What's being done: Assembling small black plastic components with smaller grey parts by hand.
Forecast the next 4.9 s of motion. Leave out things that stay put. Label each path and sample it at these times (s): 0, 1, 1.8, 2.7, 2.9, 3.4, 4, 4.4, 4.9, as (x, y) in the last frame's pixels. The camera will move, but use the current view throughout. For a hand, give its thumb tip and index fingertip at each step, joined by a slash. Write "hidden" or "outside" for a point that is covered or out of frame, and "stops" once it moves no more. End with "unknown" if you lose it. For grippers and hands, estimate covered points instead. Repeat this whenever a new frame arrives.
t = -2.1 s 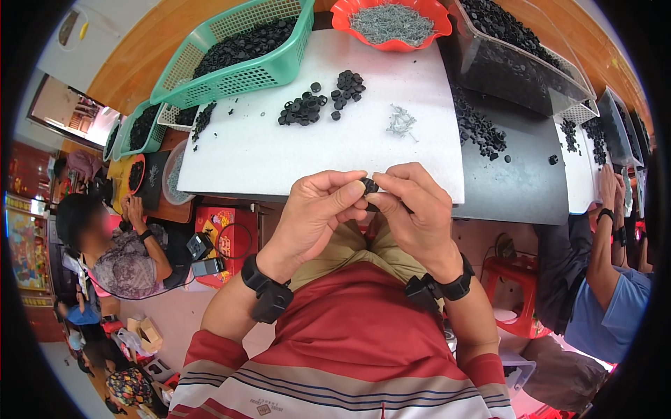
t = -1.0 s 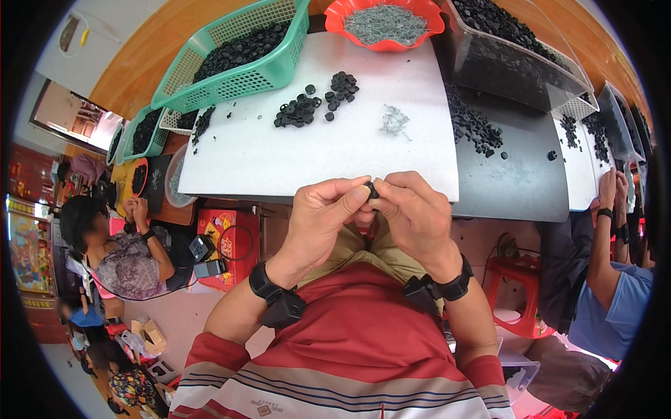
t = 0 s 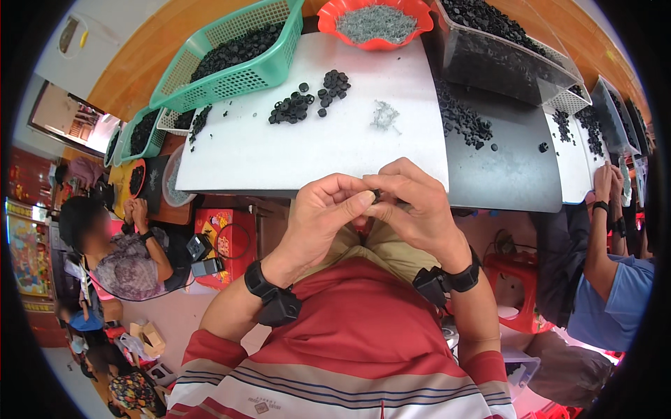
black plastic wheel assembly: (375, 195) (382, 194) (394, 186) (372, 162) (362, 153) (277, 26) hidden hidden hidden
left hand: (364, 196)/(371, 188) (353, 201)/(355, 200) (349, 170)/(345, 162) (352, 156)/(350, 148) (354, 157)/(351, 148) (354, 160)/(350, 152) (351, 158)/(348, 154) (351, 160)/(348, 155) (347, 156)/(344, 150)
right hand: (372, 206)/(367, 182) (377, 202)/(382, 185) (385, 195)/(393, 176) (369, 178)/(363, 155) (360, 168)/(353, 149) (278, 43)/(280, 31) (359, 96)/(359, 86) (350, 116)/(345, 107) (353, 122)/(342, 117)

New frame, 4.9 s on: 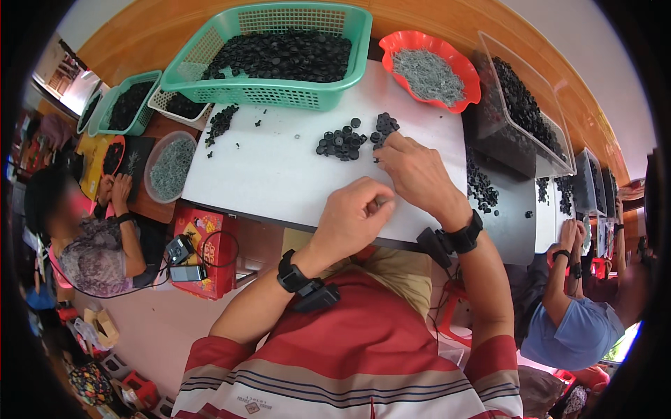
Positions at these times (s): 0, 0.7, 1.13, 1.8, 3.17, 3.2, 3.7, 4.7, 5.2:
small round black plastic part: (376, 159) (380, 189) (383, 193) (382, 194) (385, 190) (385, 190) (386, 193) (378, 194) (390, 203)
small grey pin: hidden hidden hidden hidden hidden hidden (446, 181) (439, 210) (422, 213)
left hand: (391, 204)/(388, 198) (376, 197)/(376, 186) (381, 200)/(381, 190) (382, 200)/(382, 190) (383, 193)/(382, 184) (384, 193)/(383, 184) (383, 197)/(382, 187) (372, 197)/(372, 190) (383, 209)/(384, 194)
right hand: (392, 168)/(382, 160) (427, 178)/(422, 170) (437, 163)/(433, 157) (427, 152)/(421, 144) (441, 154)/(433, 145) (441, 154)/(432, 145) (451, 187)/(446, 177) (445, 216)/(439, 207) (429, 213)/(423, 209)

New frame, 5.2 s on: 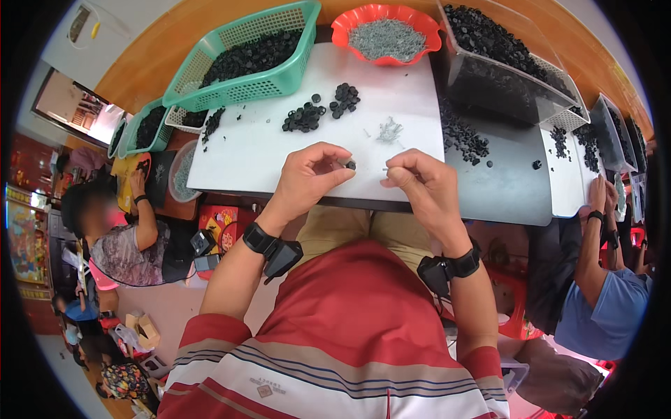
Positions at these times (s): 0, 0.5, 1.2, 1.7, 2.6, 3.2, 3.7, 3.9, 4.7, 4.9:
small round black plastic part: (350, 164) (355, 172) (357, 172) (355, 175) (354, 164) (355, 170) (358, 171) (359, 171) (367, 169) (368, 171)
small grey pin: (385, 170) (360, 170) (358, 167) (359, 169) (356, 160) (354, 164) (357, 164) hidden hidden hidden
right hand: (391, 169)/(387, 166) (365, 171)/(361, 170) (365, 172)/(360, 171) (367, 173)/(361, 171) (361, 184)/(358, 161) (358, 181)/(358, 166) (359, 179)/(361, 163) (358, 179)/(361, 160) (360, 176)/(371, 160) (360, 178)/(371, 162)

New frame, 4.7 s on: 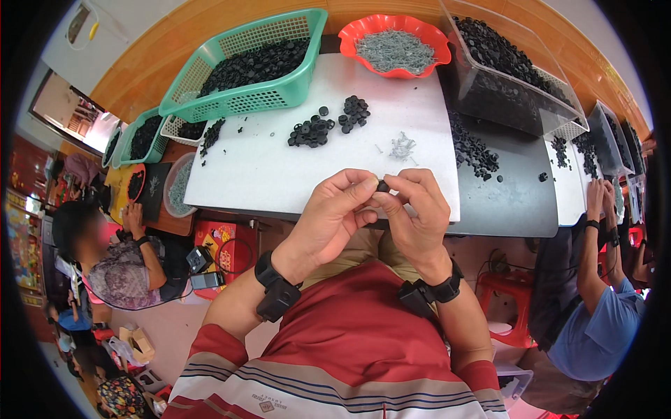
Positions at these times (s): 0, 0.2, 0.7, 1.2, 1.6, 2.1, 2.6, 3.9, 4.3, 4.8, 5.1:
small round black plastic part: (383, 186) (383, 188) (388, 188) (400, 182) (402, 185) (411, 178) (410, 179) (389, 186) (383, 183) stops
round black plastic cap: (323, 110) (323, 110) (323, 110) (321, 110) (322, 107) (352, 171) (355, 176) (373, 179) (373, 179) (376, 182) (380, 185)
left hand: (366, 178)/(373, 179) (367, 181)/(374, 181) (373, 184)/(375, 180) (321, 112)/(322, 102) (324, 111)/(327, 105) (346, 179)/(353, 168) (351, 183)/(358, 170) (357, 175)/(371, 171) (355, 175)/(370, 172) (358, 178)/(372, 174) (363, 183)/(374, 179)
right hand: (375, 194)/(388, 178) (375, 196)/(388, 180) (383, 194)/(393, 180) (393, 192)/(403, 175) (396, 194)/(405, 178) (404, 187)/(411, 174) (403, 188)/(410, 176) (384, 195)/(394, 178) (381, 192)/(387, 175) (377, 193)/(385, 177) (381, 196)/(388, 181)

